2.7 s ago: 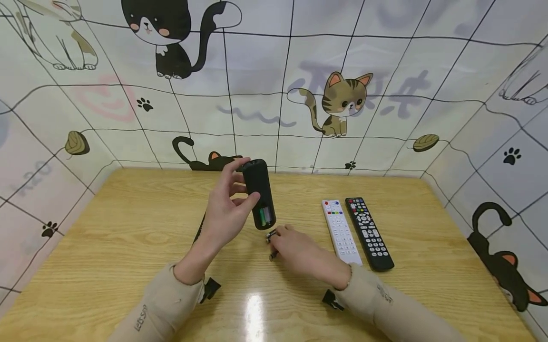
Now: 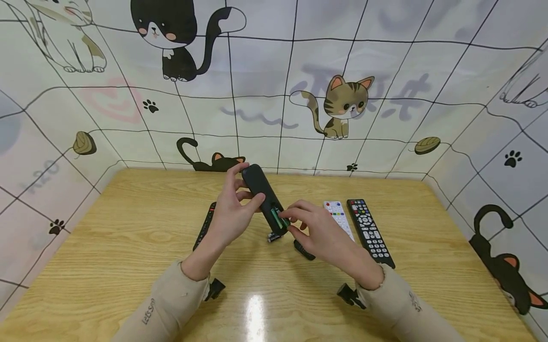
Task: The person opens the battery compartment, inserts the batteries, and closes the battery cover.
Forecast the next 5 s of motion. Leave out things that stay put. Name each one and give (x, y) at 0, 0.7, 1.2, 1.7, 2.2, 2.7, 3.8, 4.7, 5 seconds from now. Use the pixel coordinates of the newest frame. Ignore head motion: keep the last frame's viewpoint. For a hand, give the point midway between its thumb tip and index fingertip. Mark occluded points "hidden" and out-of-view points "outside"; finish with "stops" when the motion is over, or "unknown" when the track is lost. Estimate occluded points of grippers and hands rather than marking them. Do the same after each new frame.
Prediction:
black remote control: (265, 199) (270, 201) (270, 202) (272, 202) (277, 205) (279, 206) (273, 204) stops
left hand: (260, 180) (265, 182) (265, 182) (266, 182) (274, 185) (278, 186) (271, 184) stops
right hand: (287, 224) (288, 215) (289, 215) (288, 215) (289, 219) (289, 220) (302, 239) (301, 246) (301, 245)

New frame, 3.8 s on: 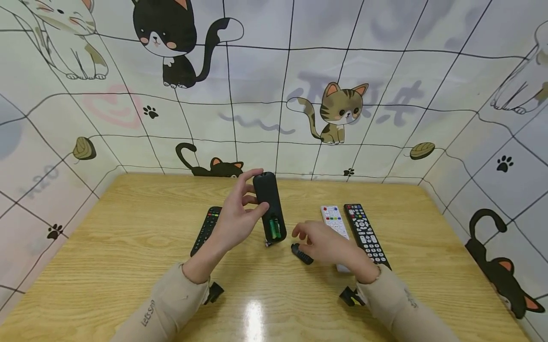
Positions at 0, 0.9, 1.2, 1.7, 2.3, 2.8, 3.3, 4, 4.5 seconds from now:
black battery cover: (301, 254) (299, 252) (300, 255) (301, 255) (300, 255) (299, 254) (298, 254) (291, 248) (284, 244)
right hand: (299, 242) (299, 249) (298, 249) (299, 251) (298, 250) (298, 250) (297, 250) (290, 245) (286, 241)

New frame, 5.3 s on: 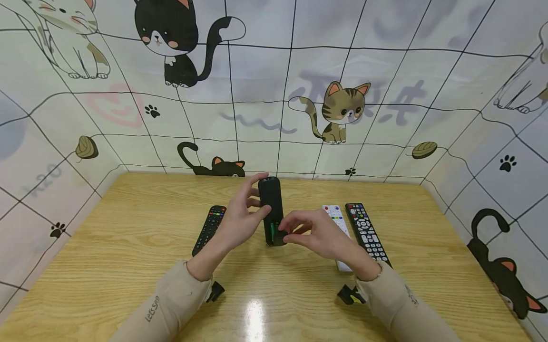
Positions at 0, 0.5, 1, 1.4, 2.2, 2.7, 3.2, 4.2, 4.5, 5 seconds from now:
right hand: (285, 236) (283, 234) (283, 229) (284, 227) (285, 213) (285, 213) stops

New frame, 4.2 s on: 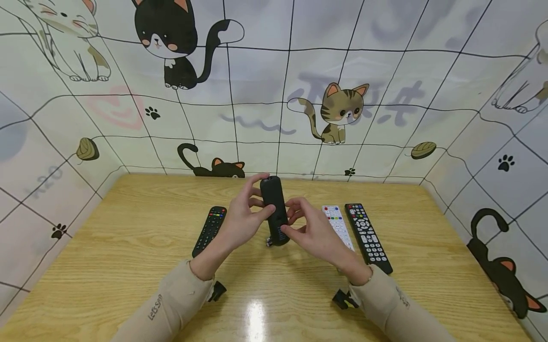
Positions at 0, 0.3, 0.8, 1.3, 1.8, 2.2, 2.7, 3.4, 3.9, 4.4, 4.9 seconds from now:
black remote control: (275, 211) (278, 209) (280, 209) (278, 209) (272, 211) (260, 214) (252, 223) (246, 234) (242, 239) stops
left hand: (275, 192) (278, 191) (280, 192) (280, 191) (275, 191) (269, 193) (264, 203) (259, 216) (256, 222) (256, 224) (249, 218)
right hand: (285, 218) (282, 219) (282, 217) (280, 218) (279, 222) (282, 222) (282, 223) (282, 226) (281, 228) stops

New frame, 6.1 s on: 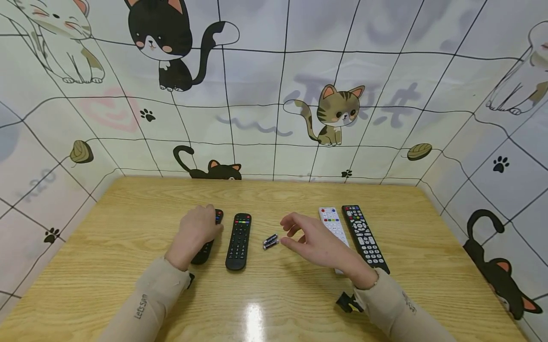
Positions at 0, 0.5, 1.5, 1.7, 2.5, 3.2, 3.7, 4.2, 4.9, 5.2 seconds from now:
slim black remote control: (208, 239) (210, 238) (222, 230) (228, 227) (249, 225) (260, 222) (260, 218) (259, 216) (262, 217) (264, 217)
left hand: (217, 223) (219, 220) (233, 204) (239, 203) (256, 198) (259, 193) (259, 191) (260, 192) stops

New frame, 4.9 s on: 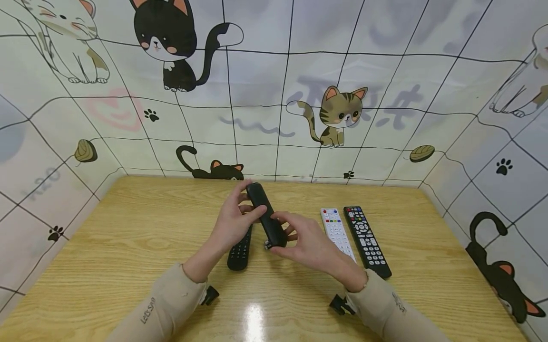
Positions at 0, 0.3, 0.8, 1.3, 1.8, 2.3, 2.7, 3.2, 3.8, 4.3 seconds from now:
small black battery cover: (277, 234) (278, 235) (280, 236) (280, 234) (279, 232) (282, 229) (283, 225) (287, 226) (293, 242) (294, 247)
right hand: (274, 234) (274, 237) (277, 238) (278, 237) (277, 231) (280, 229) (282, 223) (285, 226) (291, 245) (293, 252)

